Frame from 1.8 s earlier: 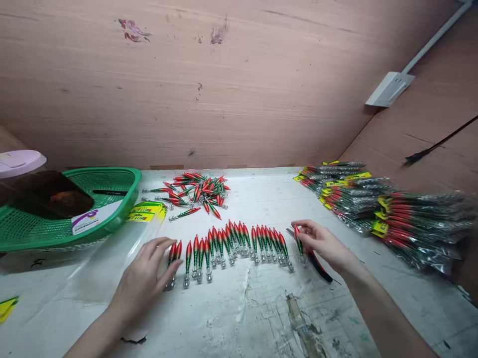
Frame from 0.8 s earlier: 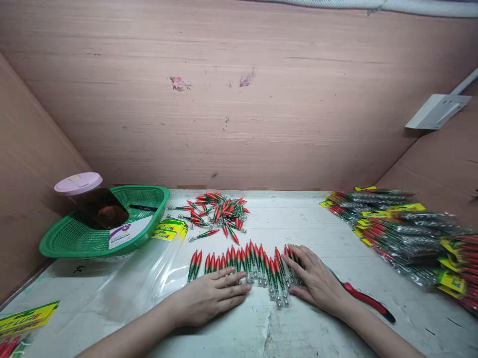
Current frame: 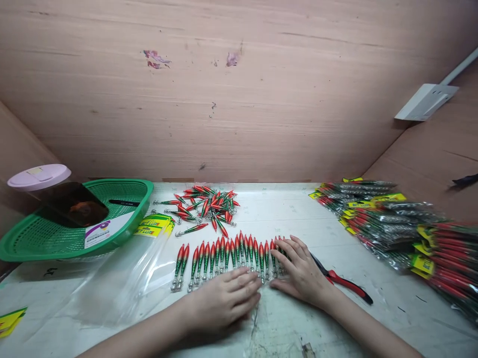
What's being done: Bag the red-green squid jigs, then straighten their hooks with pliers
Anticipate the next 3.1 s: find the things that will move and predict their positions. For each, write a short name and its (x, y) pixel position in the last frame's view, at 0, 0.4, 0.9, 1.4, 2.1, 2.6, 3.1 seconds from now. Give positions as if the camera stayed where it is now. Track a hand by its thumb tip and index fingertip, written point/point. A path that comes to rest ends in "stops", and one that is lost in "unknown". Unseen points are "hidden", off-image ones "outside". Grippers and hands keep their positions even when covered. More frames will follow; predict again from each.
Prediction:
left hand: (248, 322)/(262, 299) outside/(275, 300) (270, 354)/(273, 308) outside/(270, 332) outside/(278, 316) (266, 299)/(268, 294) outside/(284, 345)
right hand: (271, 282)/(269, 254) (268, 276)/(269, 250) (277, 279)/(276, 270) (277, 278)/(275, 273) (307, 279)/(309, 281) (314, 297)/(309, 300) outside

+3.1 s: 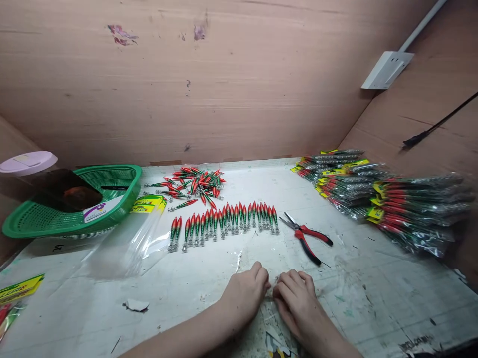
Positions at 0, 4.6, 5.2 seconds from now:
left hand: (266, 289)/(264, 281) (128, 265)/(136, 249) (189, 204)/(186, 203)
right hand: (281, 293)/(276, 299) (206, 291)/(206, 293) (204, 197)/(208, 192)

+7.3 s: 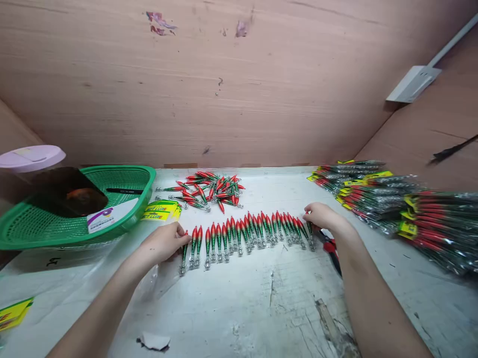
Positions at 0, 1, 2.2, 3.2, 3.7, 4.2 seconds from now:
red-green squid jig: hidden (201, 197) (200, 200) (212, 206) (198, 328) (203, 315)
red-green squid jig: hidden hidden (255, 180) (277, 208) (267, 272) hidden
red-green squid jig: hidden hidden hidden (246, 244) outside outside
left hand: (190, 238)/(183, 240) (196, 205)/(199, 205) (207, 204)/(209, 197) (205, 216)/(211, 210) (185, 314)/(202, 317) (234, 313)/(229, 292)
right hand: (297, 215)/(299, 215) (232, 197)/(233, 193) (248, 180)/(249, 176) (285, 202)/(286, 204) (274, 257)/(278, 256) (228, 326)/(236, 317)

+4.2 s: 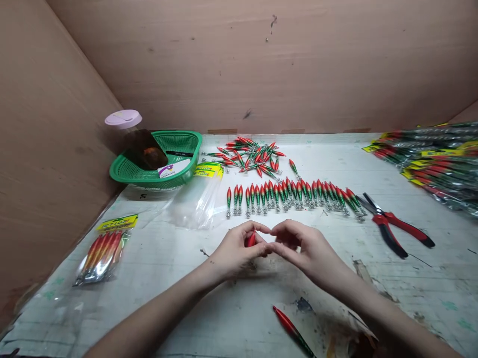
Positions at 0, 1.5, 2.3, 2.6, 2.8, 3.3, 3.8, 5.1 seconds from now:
red-green squid jig: (251, 242) (239, 250) (232, 243) (235, 233) stops
red-green squid jig: hidden (254, 245) (240, 232) stops
red-green squid jig: (294, 332) hidden (248, 242) (263, 233) stops
red-green squid jig: hidden hidden hidden hidden hidden (241, 159) (270, 210) (293, 220)
red-green squid jig: (294, 169) (294, 169) (294, 169) (293, 167) (290, 167) (300, 165) (290, 208) (297, 249)
left hand: (277, 245)/(270, 234) (238, 238)/(227, 225) (232, 220)/(233, 213) (242, 160)/(239, 158) (246, 152)/(240, 150) (245, 150)/(240, 153) (272, 196)/(274, 187) (286, 220)/(284, 219)
right hand: (271, 253)/(276, 251) (251, 233)/(258, 235) (254, 216)/(256, 216) (286, 165)/(289, 163) (286, 164)/(289, 162) (292, 159)/(293, 163) (287, 202)/(283, 202) (380, 228)/(390, 237)

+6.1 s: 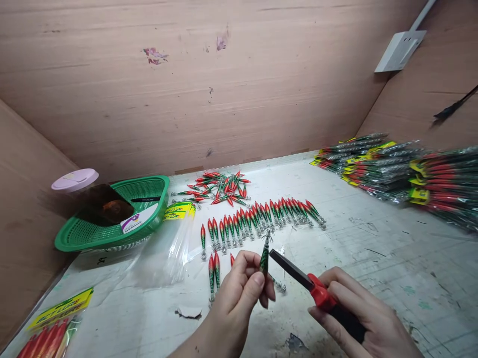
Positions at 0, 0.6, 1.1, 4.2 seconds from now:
red-and-black pliers: (321, 293) (324, 294) (331, 296) (336, 306)
red-green squid jig: (264, 259) (263, 258) (266, 263) (272, 266)
left hand: (265, 268)/(267, 272) (260, 266)/(271, 252) (262, 274)/(274, 255) (270, 273)/(284, 260)
right hand: (314, 307)/(319, 318) (317, 309)/(324, 324) (325, 310)/(329, 327) (332, 316)/(339, 332)

